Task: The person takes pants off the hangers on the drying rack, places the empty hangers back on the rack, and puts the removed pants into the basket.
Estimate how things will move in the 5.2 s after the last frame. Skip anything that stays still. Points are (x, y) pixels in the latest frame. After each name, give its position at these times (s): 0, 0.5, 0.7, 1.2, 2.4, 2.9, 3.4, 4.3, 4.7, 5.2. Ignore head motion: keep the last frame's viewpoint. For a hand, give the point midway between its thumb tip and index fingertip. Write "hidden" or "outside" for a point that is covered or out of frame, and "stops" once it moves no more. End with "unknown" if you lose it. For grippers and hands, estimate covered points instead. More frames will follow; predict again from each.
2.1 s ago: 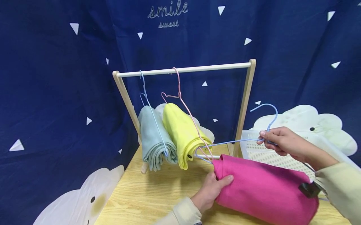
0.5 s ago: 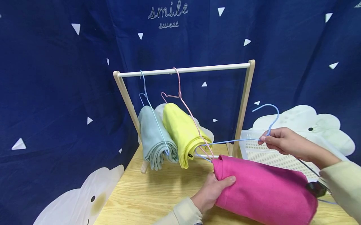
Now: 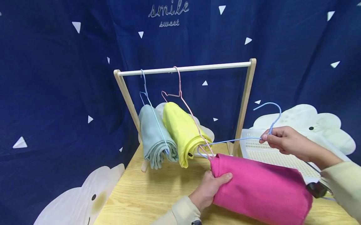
blue wire hanger: (267, 147) (266, 148) (266, 148) (268, 150) (264, 151) (266, 153) (265, 153) stops
right hand: (263, 141) (262, 142) (262, 142) (263, 144) (261, 146) (262, 147) (262, 146) (261, 147) stops

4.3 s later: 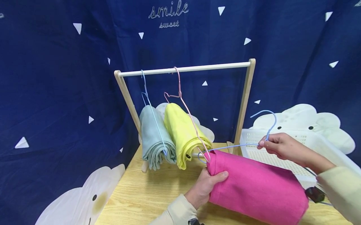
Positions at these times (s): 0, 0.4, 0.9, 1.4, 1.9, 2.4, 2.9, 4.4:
blue wire hanger: (264, 153) (262, 154) (263, 153) (264, 154) (264, 154) (262, 155) (262, 157) (285, 162)
right hand: (261, 146) (259, 147) (259, 148) (261, 148) (260, 148) (259, 150) (259, 152) (281, 156)

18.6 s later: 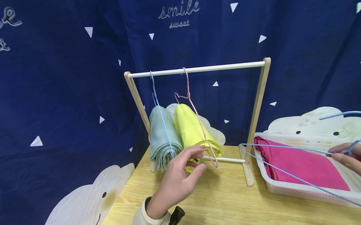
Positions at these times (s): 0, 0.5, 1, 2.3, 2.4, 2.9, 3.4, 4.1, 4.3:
blue wire hanger: (327, 162) (310, 158) (293, 153) (296, 153) (296, 152) (280, 139) (269, 123) (261, 103) (259, 102)
left hand: (207, 158) (184, 147) (158, 131) (143, 107) stops
right hand: (334, 149) (305, 145) (288, 142) (290, 143) (289, 143) (276, 130) (266, 115) (259, 93) (258, 92)

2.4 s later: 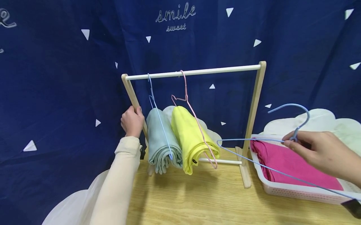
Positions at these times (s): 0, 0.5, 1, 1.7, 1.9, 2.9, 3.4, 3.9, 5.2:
blue wire hanger: (292, 153) (277, 140) (265, 125) (257, 105) (255, 104) (249, 112) stops
right hand: (285, 144) (272, 131) (262, 117) (255, 95) (254, 94) (251, 108) (254, 104) (256, 92) (200, 117)

